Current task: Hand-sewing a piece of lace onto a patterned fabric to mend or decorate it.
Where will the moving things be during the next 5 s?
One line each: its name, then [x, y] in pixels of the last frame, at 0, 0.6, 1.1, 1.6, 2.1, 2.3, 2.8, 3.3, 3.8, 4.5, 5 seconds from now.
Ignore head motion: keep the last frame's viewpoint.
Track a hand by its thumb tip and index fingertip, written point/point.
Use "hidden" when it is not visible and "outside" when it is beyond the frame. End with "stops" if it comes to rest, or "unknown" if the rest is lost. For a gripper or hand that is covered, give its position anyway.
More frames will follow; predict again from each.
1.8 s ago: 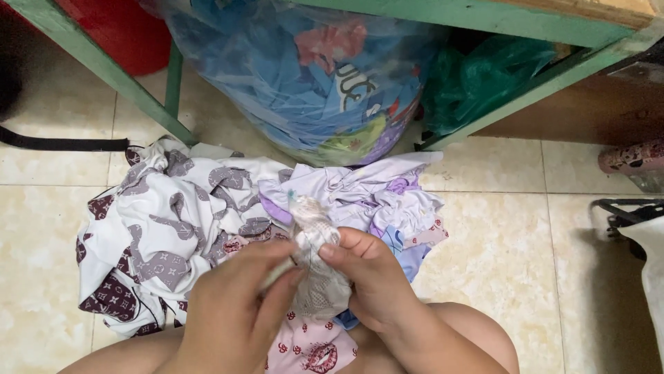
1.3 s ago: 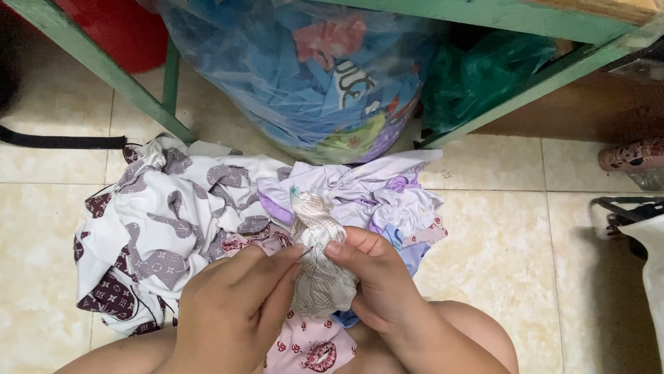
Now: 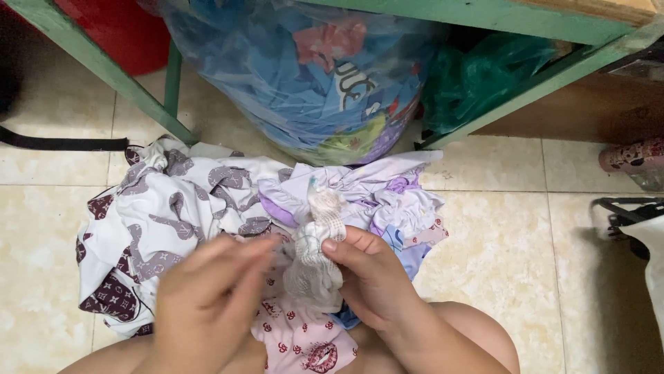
white patterned lace fabric strip: [315, 252] [319, 253] [315, 253] [316, 253] [315, 253] [312, 254] [315, 253] [314, 253] [313, 253] [301, 265] [292, 266]
white-handled seam ripper: hidden [295, 258] [248, 272] [293, 259] [266, 271] [229, 266] [294, 260] [292, 260] [294, 260] [270, 252] [251, 246]
left hand: [266, 264]/[276, 239] [290, 267]/[301, 251] [268, 261]/[282, 244] [287, 268]/[299, 254] [290, 266]/[303, 255] [256, 254]/[268, 241] [290, 269]/[300, 253] [287, 268]/[299, 252] [287, 268]/[298, 253] [295, 263]/[301, 229] [279, 243]/[264, 267]
right hand: [324, 245]/[316, 250] [325, 247]/[311, 245] [323, 243]/[318, 251] [326, 244]/[314, 246] [322, 245]/[311, 248] [323, 242]/[317, 249] [324, 243]/[311, 246] [324, 243]/[312, 247] [322, 245]/[311, 248] [307, 257]/[301, 260] [302, 278]/[318, 282]

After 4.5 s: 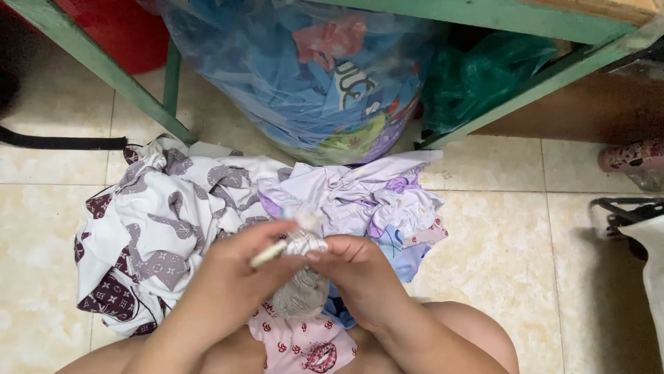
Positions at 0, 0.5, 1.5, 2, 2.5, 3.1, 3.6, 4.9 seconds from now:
white patterned lace fabric strip: [302, 265] [294, 266] [315, 257] stops
white-handled seam ripper: [271, 252] [252, 246] [292, 270] [292, 265] stops
left hand: [297, 263]/[302, 229] [280, 243]/[266, 268] [295, 279]/[299, 253] [290, 273]/[296, 249] stops
right hand: [309, 258]/[302, 261] [303, 279]/[320, 283] [330, 248]/[331, 266] [330, 250]/[324, 259] [329, 250]/[325, 262] [329, 249]/[326, 261] [329, 248]/[325, 260] [328, 248]/[321, 255]

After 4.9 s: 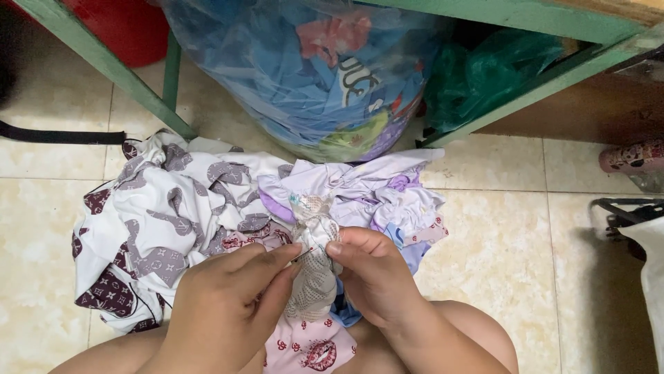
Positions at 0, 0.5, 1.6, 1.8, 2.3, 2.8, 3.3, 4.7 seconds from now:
left hand: [290, 271]/[299, 249] [289, 269]/[302, 249] [290, 278]/[309, 246] [292, 277]/[308, 245] [297, 271]/[314, 245] [293, 277]/[310, 247] [293, 276]/[310, 247] [289, 281]/[307, 255]
right hand: [330, 247]/[322, 254] [328, 248]/[321, 256] [329, 248]/[329, 258] [328, 249]/[325, 256] [331, 247]/[326, 252] [331, 249]/[333, 257] [329, 252]/[339, 264] [328, 250]/[330, 263]

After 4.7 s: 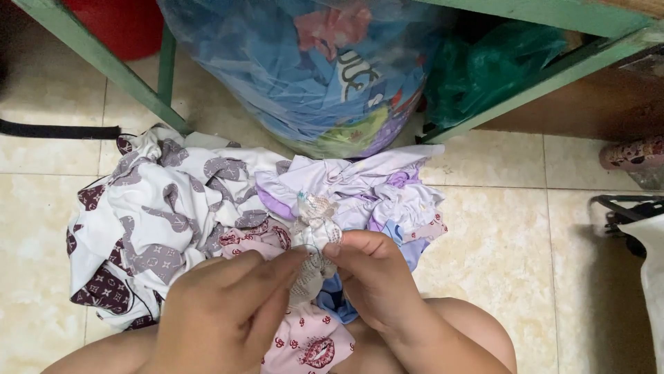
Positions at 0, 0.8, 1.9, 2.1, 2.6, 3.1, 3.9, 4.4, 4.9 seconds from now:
white patterned lace fabric strip: [314, 247] [316, 245] [316, 245] [315, 245] [316, 245] [316, 245] [315, 245] [307, 251] [304, 259]
left hand: [287, 280]/[305, 253] [287, 274]/[305, 246] [287, 275]/[303, 245] [287, 273]/[304, 244] [287, 275]/[303, 245] [288, 274]/[304, 244] [287, 273]/[306, 243] [276, 250]/[287, 224] [303, 255]/[292, 272]
right hand: [326, 248]/[329, 261] [327, 247]/[335, 266] [327, 248]/[332, 257] [327, 247]/[342, 267] [328, 247]/[349, 269] [326, 248]/[333, 262] [327, 247]/[331, 257] [323, 249]/[324, 261] [318, 249]/[317, 264]

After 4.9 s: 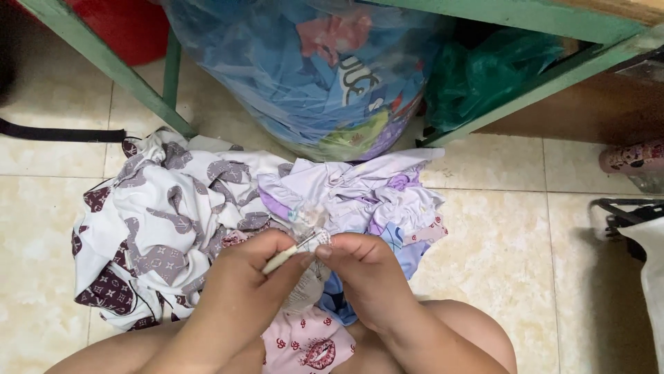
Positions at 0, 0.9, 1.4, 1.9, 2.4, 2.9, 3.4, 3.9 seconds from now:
white patterned lace fabric strip: [306, 260] [304, 270] [315, 285] [322, 259] [321, 256] [321, 257] [314, 249] [317, 251]
white-handled seam ripper: [285, 255] [271, 258] [277, 256] hidden hidden hidden hidden hidden
left hand: [305, 256]/[294, 273] [297, 257]/[284, 281] [302, 256]/[275, 284] [292, 282]/[310, 252] [293, 276]/[308, 249] [295, 274]/[306, 246] [278, 282]/[295, 252] [291, 276]/[306, 247]
right hand: [319, 250]/[318, 265] [315, 269]/[309, 255] [326, 251]/[323, 262] [334, 252]/[324, 251] [333, 252]/[324, 249] [332, 253]/[322, 252] [332, 250]/[332, 266] [334, 251]/[331, 259]

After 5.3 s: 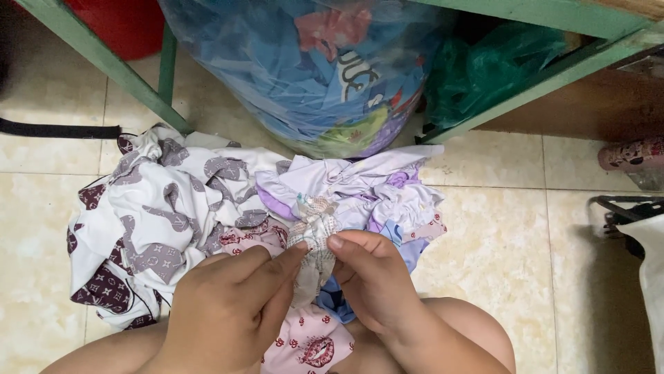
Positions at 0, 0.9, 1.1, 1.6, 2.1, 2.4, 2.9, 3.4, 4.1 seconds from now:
white patterned lace fabric strip: [314, 248] [302, 260] [295, 256] [300, 260] [306, 270] [298, 270] [308, 265] [317, 246] [317, 238]
white-handled seam ripper: hidden [281, 237] [271, 245] [275, 257] [277, 267] [267, 265] [267, 265] [293, 268] [296, 267]
left hand: [292, 271]/[307, 242] [294, 240]/[281, 248] [291, 242]/[280, 256] [296, 257]/[289, 270] [294, 270]/[289, 272] [287, 265]/[285, 272] [293, 269]/[286, 232] [291, 277]/[296, 254] [291, 275]/[298, 254]
right hand: [331, 240]/[337, 267] [314, 224]/[311, 231] [302, 240]/[304, 245] [314, 237]/[312, 248] [323, 239]/[314, 247] [303, 263]/[302, 266] [323, 245]/[312, 247] [335, 245]/[328, 249] [336, 245]/[325, 240]

